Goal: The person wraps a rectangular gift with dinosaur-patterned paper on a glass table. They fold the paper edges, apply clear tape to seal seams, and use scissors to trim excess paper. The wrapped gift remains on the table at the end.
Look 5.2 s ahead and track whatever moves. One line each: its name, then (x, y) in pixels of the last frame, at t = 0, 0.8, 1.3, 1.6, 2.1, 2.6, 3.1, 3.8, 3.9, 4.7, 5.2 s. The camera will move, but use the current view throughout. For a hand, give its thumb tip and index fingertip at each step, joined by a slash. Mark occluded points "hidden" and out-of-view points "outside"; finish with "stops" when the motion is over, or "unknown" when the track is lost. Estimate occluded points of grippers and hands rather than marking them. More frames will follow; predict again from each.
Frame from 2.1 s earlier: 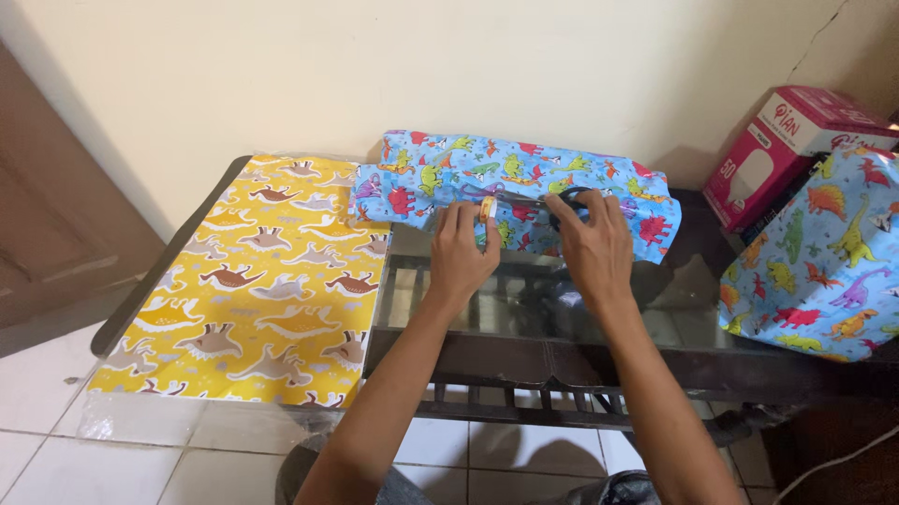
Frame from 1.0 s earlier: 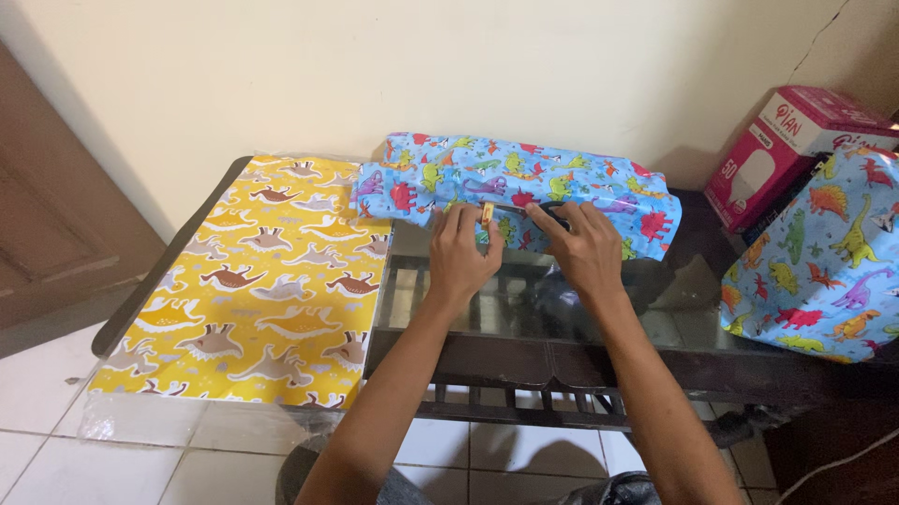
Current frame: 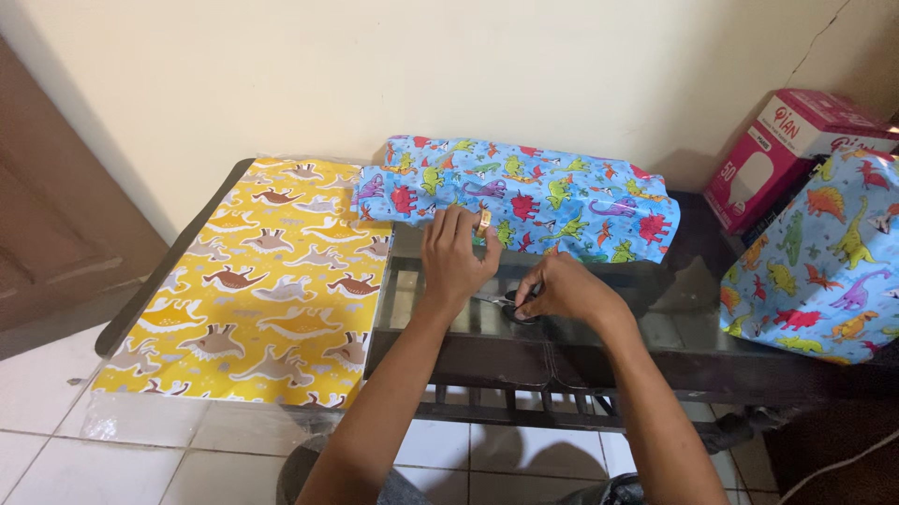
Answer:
small roll of clear tape: (483, 220) (482, 237) (483, 233) (488, 236) (489, 235) (492, 223) (506, 219) (511, 225) (513, 224) (518, 228) (523, 234)
left hand: (489, 229)/(479, 228) (490, 236)/(478, 231) (490, 240)/(478, 231) (496, 242)/(483, 231) (494, 241)/(483, 233) (493, 235)/(485, 224) (496, 231)/(495, 212) (504, 237)/(501, 216) (504, 237)/(502, 217) (508, 241)/(511, 222) (511, 247)/(516, 230)
right hand: (521, 317)/(520, 302) (495, 229)/(491, 189) (502, 233)/(494, 192) (504, 237)/(497, 192) (510, 236)/(496, 194) (513, 233)/(497, 189) (530, 230)/(526, 211) (532, 225)/(523, 218) (535, 223)/(525, 218) (534, 228)/(529, 224) (536, 226)/(532, 232)

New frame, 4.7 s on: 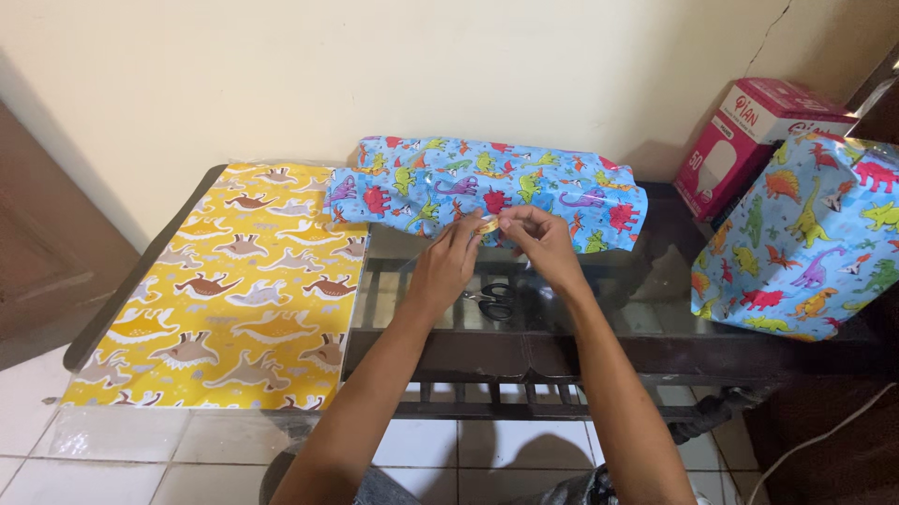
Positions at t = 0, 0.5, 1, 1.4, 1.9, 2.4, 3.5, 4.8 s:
small roll of clear tape: (489, 224) (494, 230) (490, 234) (490, 236) (492, 239) (542, 248) (570, 245) hidden
left hand: (479, 238)/(481, 218) (483, 244)/(486, 226) (483, 247)/(480, 233) (491, 248)/(484, 227) (491, 245)/(488, 237) (541, 242)/(537, 238) (572, 236)/(567, 234) (553, 220)/(550, 213)
right hand: (505, 224)/(500, 220) (508, 222)/(504, 227) (507, 222)/(507, 224) (495, 235)/(498, 226) (500, 240)/(502, 232) (545, 255)/(552, 231) (571, 253)/(578, 239) (580, 228)/(588, 192)

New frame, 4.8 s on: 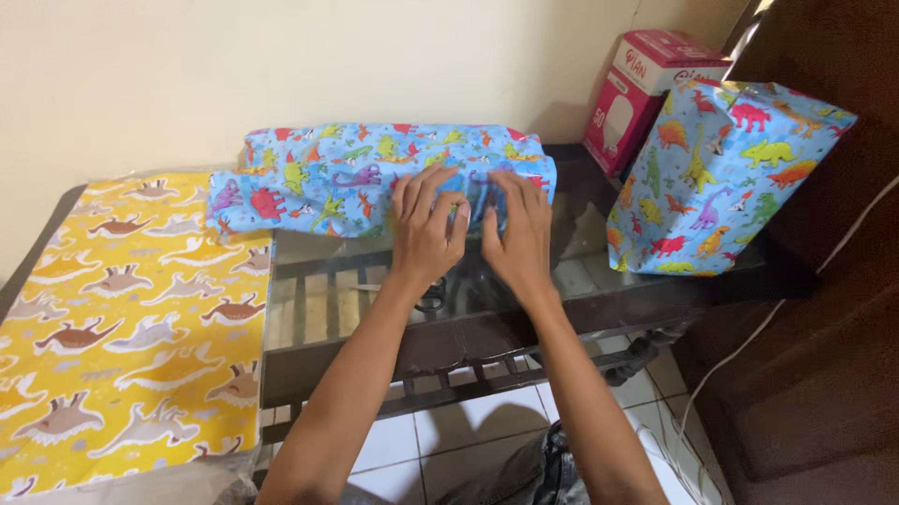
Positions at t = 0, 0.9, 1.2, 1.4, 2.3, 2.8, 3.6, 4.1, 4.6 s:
small roll of clear tape: hidden (462, 207) (465, 185) (470, 180) (470, 161) (471, 157) (467, 159) (467, 161) (458, 164)
left hand: (464, 207)/(460, 200) (451, 186)/(448, 184) (454, 162)/(453, 162) (462, 151)/(457, 153) (456, 148)/(452, 145) (454, 147)/(446, 135) (444, 164)/(462, 153) (442, 181)/(458, 158) (435, 180)/(451, 162)
right hand: (492, 212)/(495, 174) (458, 219)/(475, 189) (462, 199)/(481, 164) (464, 184)/(474, 165) (464, 168)/(476, 147) (470, 171)/(478, 138) (467, 172)/(474, 142) (466, 172)/(475, 143) (459, 192)/(473, 157)

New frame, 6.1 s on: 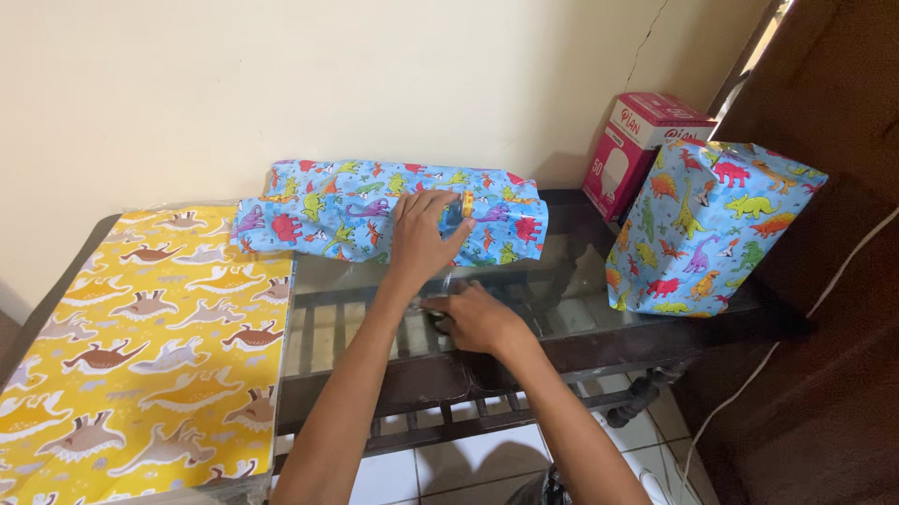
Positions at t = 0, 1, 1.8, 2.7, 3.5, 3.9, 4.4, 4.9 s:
black-handled scissors: (437, 316) (511, 225) (495, 217) (494, 218) (451, 298) (439, 322) stops
small roll of clear tape: (466, 205) (460, 195) (456, 191) (456, 190) (457, 195) (467, 202) (439, 244) (413, 283)
left hand: (470, 223)/(454, 199) (458, 202)/(451, 195) (454, 198)/(449, 194) (452, 196)/(451, 194) (454, 207)/(450, 193) (462, 214)/(459, 202) (440, 255)/(435, 249) (428, 291)/(413, 271)
right hand: (444, 327)/(421, 302) (524, 249)/(516, 219) (506, 237)/(496, 206) (503, 232)/(493, 205) (460, 318)/(446, 290) (450, 334)/(438, 313) (445, 334)/(446, 323) (444, 334)/(440, 322)

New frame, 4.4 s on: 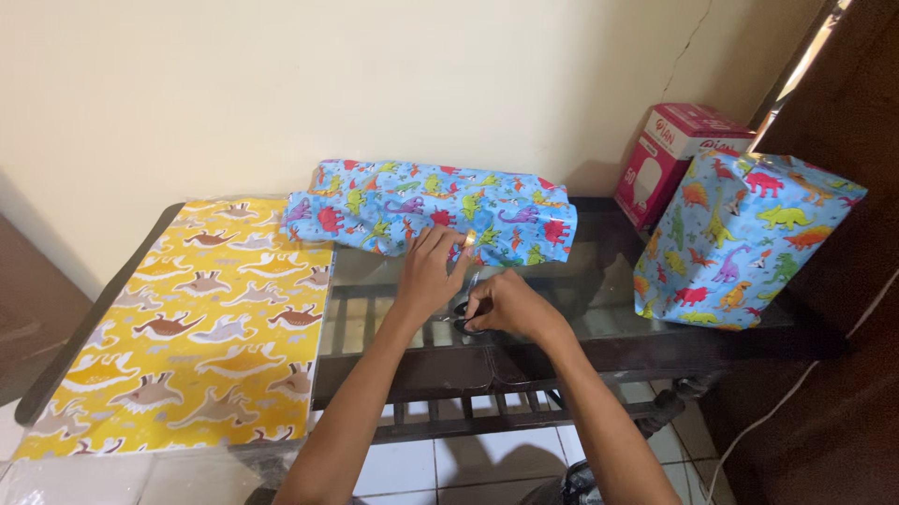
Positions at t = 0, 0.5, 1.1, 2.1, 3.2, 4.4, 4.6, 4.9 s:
black-handled scissors: (462, 317) (460, 320) (451, 324) (441, 324) stops
small roll of clear tape: (468, 240) (442, 276) (420, 333) stops
left hand: (468, 250)/(463, 244) (456, 284)/(442, 265) (433, 344)/(426, 322) (418, 327)/(404, 314) (413, 240)/(392, 197) (403, 241)/(383, 210) (409, 246)/(387, 219) (420, 261)/(402, 229)
right hand: (470, 327)/(471, 317) (469, 327)/(466, 315) (441, 329)/(432, 305) (446, 333)/(432, 306) (473, 236)/(478, 197) (476, 209)/(505, 185) (475, 212)/(501, 187) (469, 212)/(504, 184)

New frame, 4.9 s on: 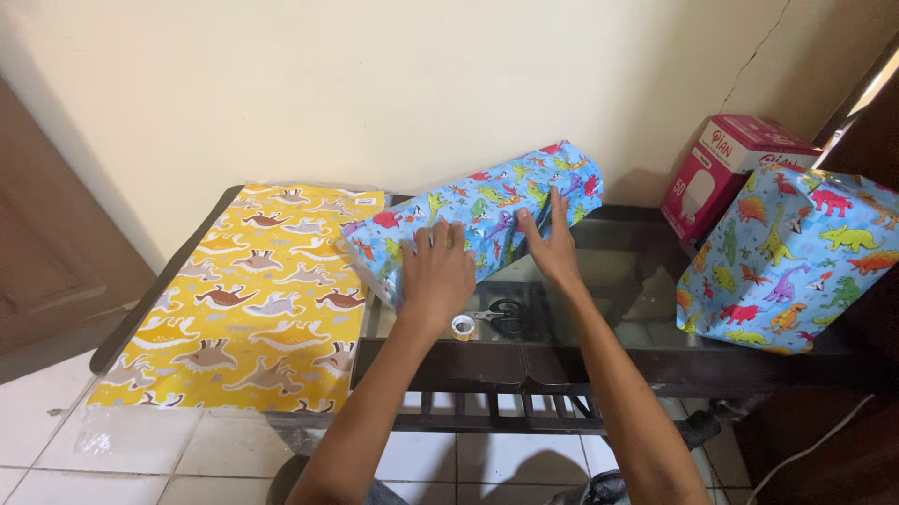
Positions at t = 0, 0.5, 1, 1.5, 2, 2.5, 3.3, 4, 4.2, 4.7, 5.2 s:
long gift in blue dinosaur paper: (475, 219) (467, 235) (472, 242) (472, 241) (467, 238) (466, 242) (467, 246) (501, 234) stops
left hand: (470, 257)/(456, 225) (500, 274)/(474, 251) (442, 252)/(421, 224) (489, 331)/(472, 278) (466, 322)/(468, 278) (471, 302)/(458, 265) (471, 237)/(461, 210) (435, 218)/(439, 206) (459, 200)/(446, 197) (477, 212)/(472, 193) (495, 203)/(489, 179)
right hand: (521, 213)/(557, 189) (520, 220)/(548, 190) (519, 270)/(518, 264) (499, 317)/(501, 279) (490, 319)/(488, 292) (515, 236)/(524, 203) (510, 216)/(510, 194) (503, 235)/(530, 210) (515, 226)/(538, 197) (567, 219)/(568, 203) (556, 208)/(571, 187)

